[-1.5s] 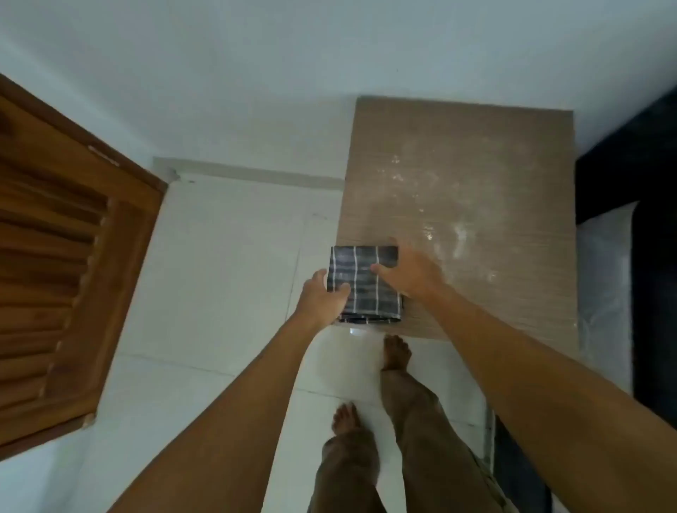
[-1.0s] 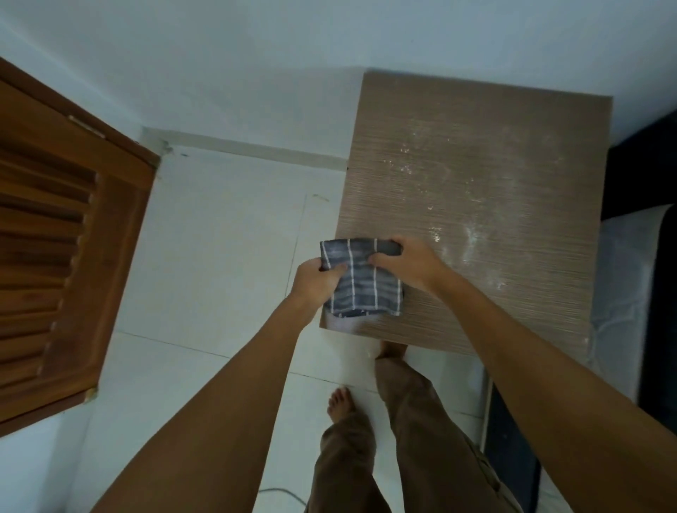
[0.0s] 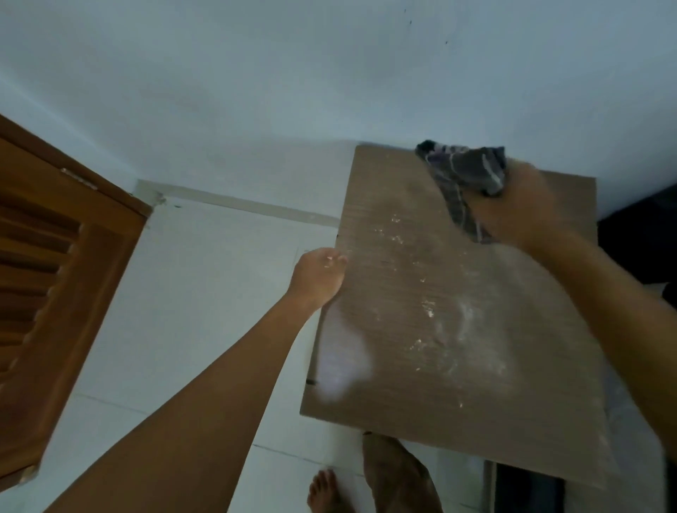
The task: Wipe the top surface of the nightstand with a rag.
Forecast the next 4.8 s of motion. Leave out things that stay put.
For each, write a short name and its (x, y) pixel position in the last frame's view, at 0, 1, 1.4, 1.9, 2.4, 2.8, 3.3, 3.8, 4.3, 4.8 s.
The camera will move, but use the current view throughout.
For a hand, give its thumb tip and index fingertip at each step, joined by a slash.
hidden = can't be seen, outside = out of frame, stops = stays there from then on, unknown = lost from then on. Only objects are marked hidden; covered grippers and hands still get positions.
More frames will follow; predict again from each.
grey plaid rag: (465, 185) (377, 171) (365, 256) (430, 314) (464, 142) (447, 167) (440, 237) (449, 319) (583, 199) (505, 174)
left hand: (347, 255)/(346, 258) (335, 245)/(338, 242) (325, 255)/(338, 249) (368, 247)/(353, 219) (388, 256)/(381, 201) (388, 256)/(382, 202) (382, 243)/(382, 200) (397, 261)/(391, 206) (427, 264)/(423, 209) (438, 261)/(434, 206)
right hand: (462, 182)/(459, 179) (372, 185)/(376, 153) (365, 282)/(349, 260) (424, 313)/(416, 304) (479, 150)/(464, 135) (436, 189)/(434, 163) (430, 272)/(419, 236) (445, 334)/(436, 321) (571, 197)/(571, 206) (500, 201)/(484, 171)

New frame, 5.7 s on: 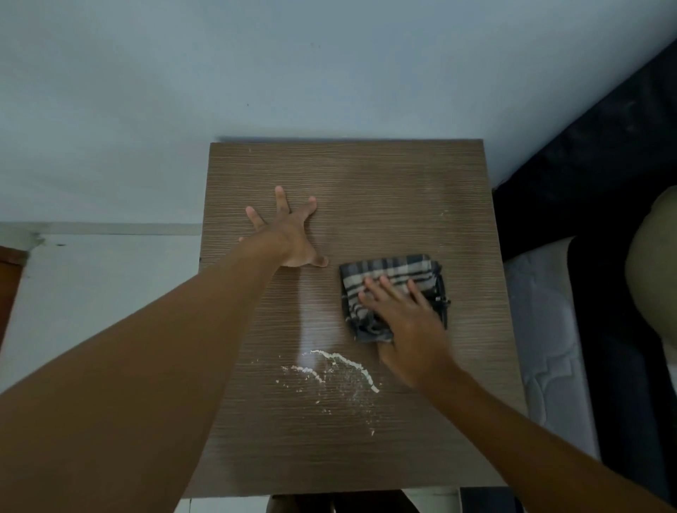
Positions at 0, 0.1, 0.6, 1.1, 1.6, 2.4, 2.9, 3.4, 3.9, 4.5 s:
grey plaid rag: (391, 295) (393, 323) (472, 293) (471, 113) (444, 163) (431, 363) (458, 156) (436, 155) (452, 226) (431, 340)
left hand: (329, 263)/(313, 196) (331, 264)/(312, 196) (348, 276)/(337, 207) (354, 271)/(355, 192) (355, 268)/(357, 189) (369, 270)/(360, 197) (371, 269)/(363, 194) (369, 269)/(364, 192) (371, 269)/(363, 191) (355, 287)/(353, 235)
right hand: (378, 339)/(361, 291) (378, 369)/(363, 321) (474, 263)/(467, 257) (471, 126)/(488, 127) (434, 191)/(434, 146) (428, 397)/(403, 341) (479, 166)/(453, 143) (424, 181)/(429, 138) (426, 249)/(428, 210) (393, 359)/(412, 312)

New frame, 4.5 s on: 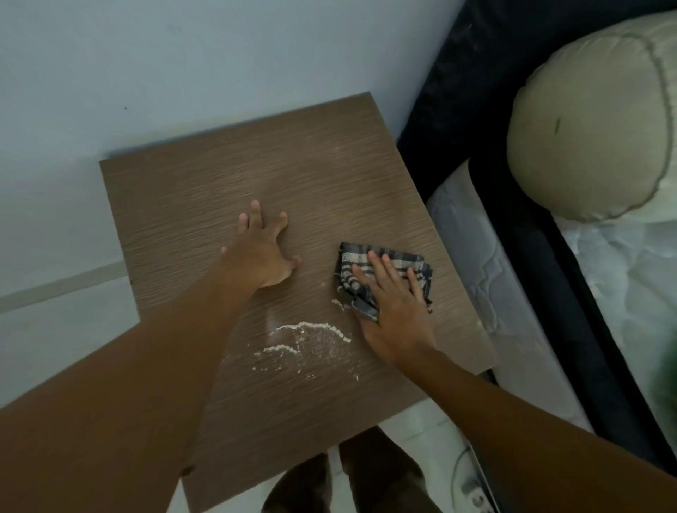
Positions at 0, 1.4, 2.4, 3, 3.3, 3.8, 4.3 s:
grey plaid rag: (381, 278) (413, 329) (327, 258) (218, 243) (207, 303) (315, 386) (179, 316)
left hand: (300, 258)/(282, 211) (300, 296)/(290, 241) (258, 282)/(250, 262) (163, 362)/(136, 346) (162, 370)/(155, 364) (165, 371)/(157, 368) (165, 406)/(167, 402)
right hand: (354, 307)/(357, 261) (386, 339)/(428, 309) (331, 275)/(332, 283) (207, 268)/(203, 235) (221, 333)/(189, 309) (340, 414)/(297, 399) (179, 327)/(195, 317)

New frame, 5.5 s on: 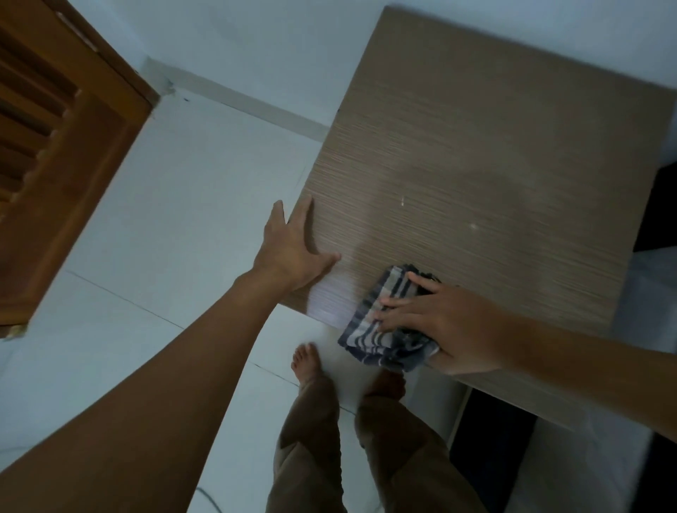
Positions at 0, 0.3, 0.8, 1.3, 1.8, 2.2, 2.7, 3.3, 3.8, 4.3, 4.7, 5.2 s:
grey plaid rag: (389, 318) (464, 203) (437, 151) (403, 304) (535, 306) (448, 304) (354, 396) (479, 350) (317, 390) (466, 366) (353, 359) (416, 428)
left hand: (340, 254)/(306, 194) (362, 267)/(340, 195) (362, 267)/(340, 195) (358, 277)/(339, 202) (356, 288)/(346, 216) (354, 288)/(347, 217) (343, 291)/(344, 231) (340, 298)/(344, 245) (330, 298)/(341, 246) (341, 313)/(341, 246) (326, 309)/(341, 245) (350, 317)/(342, 251)
right hand: (412, 354)/(377, 321) (471, 210)/(467, 225) (425, 166)/(444, 127) (409, 315)/(405, 279) (529, 305)/(525, 312) (416, 317)/(461, 293) (369, 405)/(360, 426) (452, 362)/(469, 334) (328, 405)/(331, 382) (451, 385)/(463, 360) (341, 390)/(349, 343) (427, 419)/(425, 401)

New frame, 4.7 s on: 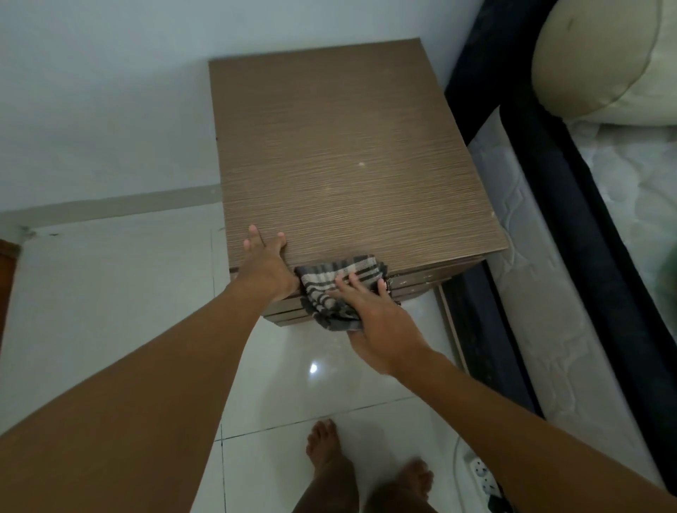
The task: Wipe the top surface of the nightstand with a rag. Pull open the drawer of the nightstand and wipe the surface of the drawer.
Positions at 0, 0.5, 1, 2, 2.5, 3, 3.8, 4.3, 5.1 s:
grey plaid rag: (341, 292) (414, 308) (461, 283) (522, 322) (505, 301) (463, 295) (333, 316) (240, 332) (314, 331)
top wooden drawer: (402, 283) (402, 283) (402, 283) (402, 283) (390, 372) (387, 384) (393, 384) (385, 379) (384, 355)
left hand: (297, 283)/(279, 230) (320, 276)/(283, 234) (322, 274)/(284, 240) (283, 300)/(230, 302) (271, 299)/(250, 303) (273, 309)/(248, 311) (254, 336)/(248, 319) (259, 343)/(265, 339) (266, 333)/(260, 313)
right hand: (347, 322)/(329, 283) (416, 291)/(408, 287) (464, 274)/(449, 261) (519, 315)/(519, 315) (500, 310)/(497, 304) (458, 313)/(457, 283) (322, 328)/(316, 306) (239, 344)/(230, 332) (318, 325)/(315, 312)

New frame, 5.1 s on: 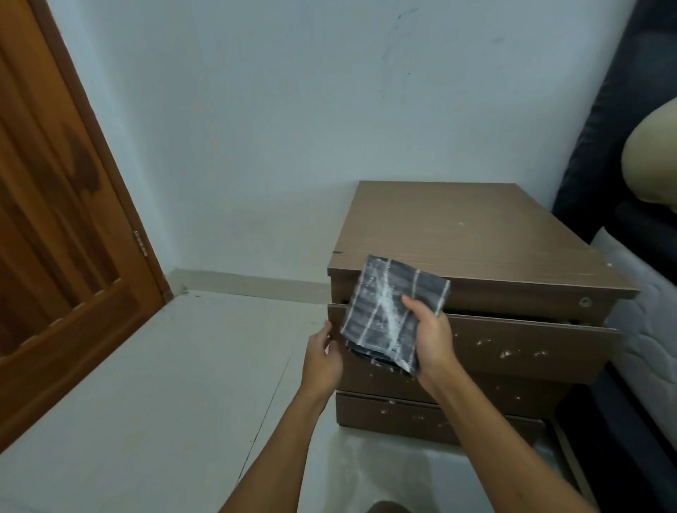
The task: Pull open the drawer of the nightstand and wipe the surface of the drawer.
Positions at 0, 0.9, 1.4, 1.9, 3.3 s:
grey plaid rag: (391, 314) (655, 400) (601, 353) (561, 353) (322, 334)
top wooden drawer: (471, 347) (458, 338) (462, 337) (452, 340) (449, 341)
left hand: (337, 339)/(337, 321) (354, 299)/(333, 306) (354, 296)/(340, 308) (341, 309)/(334, 310) (289, 291)/(324, 307)
right hand: (398, 301)/(396, 295) (657, 392)/(676, 393) (581, 351)/(620, 353) (536, 334)/(574, 338) (302, 356)/(310, 315)

